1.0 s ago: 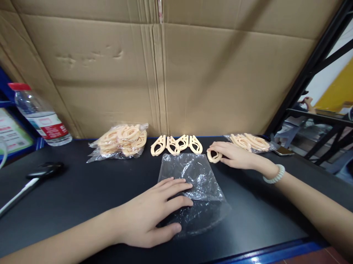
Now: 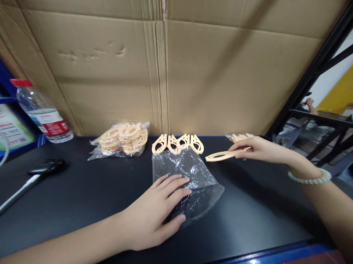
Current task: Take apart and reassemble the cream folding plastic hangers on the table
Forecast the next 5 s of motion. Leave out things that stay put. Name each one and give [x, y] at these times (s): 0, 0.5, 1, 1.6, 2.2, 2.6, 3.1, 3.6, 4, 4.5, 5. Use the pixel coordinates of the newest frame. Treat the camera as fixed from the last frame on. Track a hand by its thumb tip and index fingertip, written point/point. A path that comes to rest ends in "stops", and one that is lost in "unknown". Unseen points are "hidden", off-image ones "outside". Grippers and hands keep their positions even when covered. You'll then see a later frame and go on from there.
cream folding hanger: [225, 155] [211, 187] [197, 182] [190, 177] [195, 171] [195, 169] [192, 166] stops
cream folding hanger: [196, 144] [196, 144] [196, 144] [196, 144] [196, 144] [196, 144] [200, 144] [214, 153] [214, 149] [215, 164] [168, 168]
clear plastic bag: [189, 183] [186, 179] [183, 179] [181, 179] [186, 185] [191, 190] [192, 191] [192, 191] [189, 187] [189, 189] [185, 182]
left hand: [180, 216]/[194, 195] [181, 217]/[196, 192] [179, 216]/[195, 180] [180, 219]/[197, 184] [182, 224]/[203, 191] [182, 225]/[203, 192] [182, 226]/[201, 193] [181, 220]/[200, 187] [184, 212]/[195, 192] [178, 202]/[193, 194] [174, 201]/[196, 183]
right hand: [234, 155]/[230, 155] [225, 175]/[224, 169] [218, 201]/[204, 203] [200, 204]/[193, 199] [202, 188]/[198, 183] [205, 174]/[195, 163] [208, 160]/[198, 155] [227, 156]/[212, 147] [224, 149]/[220, 151] [230, 151]/[231, 148] [205, 211]/[181, 208]

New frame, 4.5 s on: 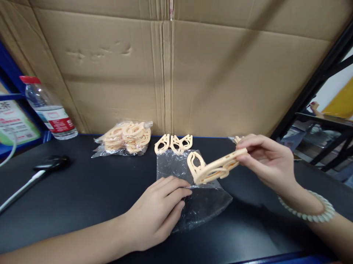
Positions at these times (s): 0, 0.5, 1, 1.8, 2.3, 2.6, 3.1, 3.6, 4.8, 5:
cream folding hanger: [220, 166] [172, 168] stops
cream folding hanger: [186, 142] [186, 142] [186, 142] [187, 143] [205, 149] [213, 149] [229, 157] [201, 171] [194, 167] [194, 167]
clear plastic bag: [192, 191] [188, 183] [193, 189] [193, 192] [192, 193] [193, 189] [193, 189] [190, 190] stops
left hand: [181, 203]/[196, 196] [177, 202]/[200, 185] [180, 207]/[201, 197] [182, 209]/[197, 209] [182, 211]/[195, 209] [180, 205]/[197, 194] [179, 202]/[197, 187] [178, 207]/[201, 187] [169, 209]/[191, 206] [168, 210]/[192, 206]
right hand: [236, 154]/[237, 150] [209, 214]/[184, 209] [222, 167]/[214, 176] [199, 142]/[183, 137] [215, 152]/[205, 148] [225, 151]/[219, 151] [244, 142]/[245, 139] [213, 199]/[206, 206] [188, 141]/[174, 138] [188, 141]/[171, 139]

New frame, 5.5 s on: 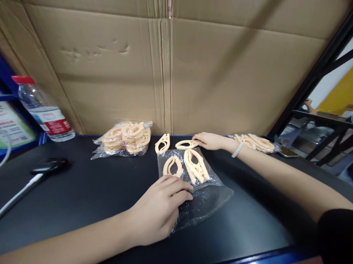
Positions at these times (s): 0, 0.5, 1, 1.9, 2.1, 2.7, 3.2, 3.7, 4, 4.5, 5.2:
cream folding hanger: [187, 144] [196, 145] [196, 145] [207, 139] [212, 143] [198, 193] [171, 162] stops
cream folding hanger: [162, 144] [162, 144] [162, 144] [162, 144] [162, 144] [162, 144] [162, 144] [162, 144] [162, 144] [173, 142] [229, 164]
left hand: [172, 208]/[195, 203] [177, 200]/[194, 197] [176, 196]/[191, 197] [176, 195]/[192, 194] [176, 194]/[192, 193] [173, 191]/[193, 174] [177, 196]/[194, 191] [177, 197]/[187, 196] [177, 200]/[186, 200] [175, 204]/[187, 206] [176, 193]/[190, 194]
right hand: [197, 143]/[193, 143] [207, 150]/[202, 145] [208, 149]/[205, 149] [217, 134]/[214, 132] [226, 131]/[224, 128] [212, 218]/[199, 230] [208, 201]/[196, 209] [199, 146]/[191, 145] [175, 138]/[162, 133] [182, 141]/[176, 143] [245, 155]/[247, 148]

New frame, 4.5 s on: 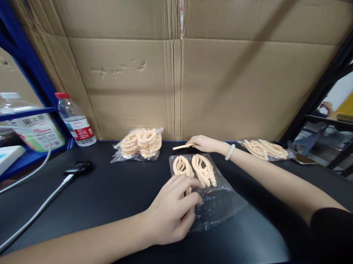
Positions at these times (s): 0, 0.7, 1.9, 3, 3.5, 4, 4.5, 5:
cream folding hanger: [184, 147] [244, 167] [202, 165] hidden hidden hidden hidden hidden
clear plastic bag: [205, 191] [210, 190] [209, 186] [202, 168] [200, 165] [199, 164] [198, 164] [208, 162]
left hand: [190, 204]/[201, 207] [191, 194]/[204, 196] [176, 210]/[195, 211] [182, 176]/[186, 183] [175, 182]/[185, 185] [183, 184]/[183, 181] [182, 179]/[181, 182] [176, 163]/[177, 174]
right hand: [192, 145]/[186, 148] [257, 159]/[259, 153] [247, 184]/[228, 196] [222, 163]/[222, 154] [222, 165]/[211, 164] [223, 172]/[213, 165] [224, 168]/[218, 171] [234, 155]/[229, 159]

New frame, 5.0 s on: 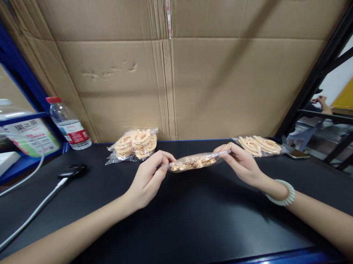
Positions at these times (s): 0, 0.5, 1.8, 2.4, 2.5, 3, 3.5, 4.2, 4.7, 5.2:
clear plastic bag: [195, 161] [201, 184] [135, 137] [138, 135] stops
clear plastic bag: [259, 146] [259, 146] [259, 146] [259, 146] [266, 144] [231, 148] [201, 167] [200, 172] [195, 168] [195, 157]
left hand: [165, 163]/[166, 174] [164, 158]/[161, 166] [129, 120]/[127, 121] [182, 177]/[189, 171] [183, 182]/[189, 177] [182, 184]/[188, 180] [180, 176]/[184, 165] [178, 176]/[184, 164] [178, 170]/[180, 161] [173, 157]/[171, 150]

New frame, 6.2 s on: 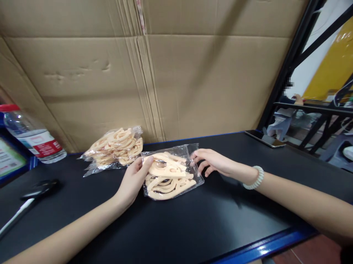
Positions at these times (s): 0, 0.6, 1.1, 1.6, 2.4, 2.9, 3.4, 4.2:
clear plastic bag: [171, 173] [181, 170] [181, 166] [175, 153] [158, 134] [118, 88] [122, 131] [122, 130]
cream folding hanger: hidden hidden hidden hidden [181, 168] [181, 168] [181, 168] [180, 157]
cream folding hanger: hidden hidden hidden hidden [162, 149] [148, 163] stops
left hand: [156, 157]/[157, 160] [162, 170]/[155, 156] [162, 163]/[158, 153] [161, 131]/[160, 126] [157, 104]/[160, 106] [79, 62]/[86, 59] [113, 129]/[112, 128] [183, 196]/[195, 180]
right hand: [194, 154]/[193, 159] [206, 148]/[202, 151] [204, 150]/[200, 152] [205, 148]/[201, 149] [204, 150]/[200, 151] [204, 151]/[200, 152] [204, 151]/[200, 153] [191, 176]/[190, 166]

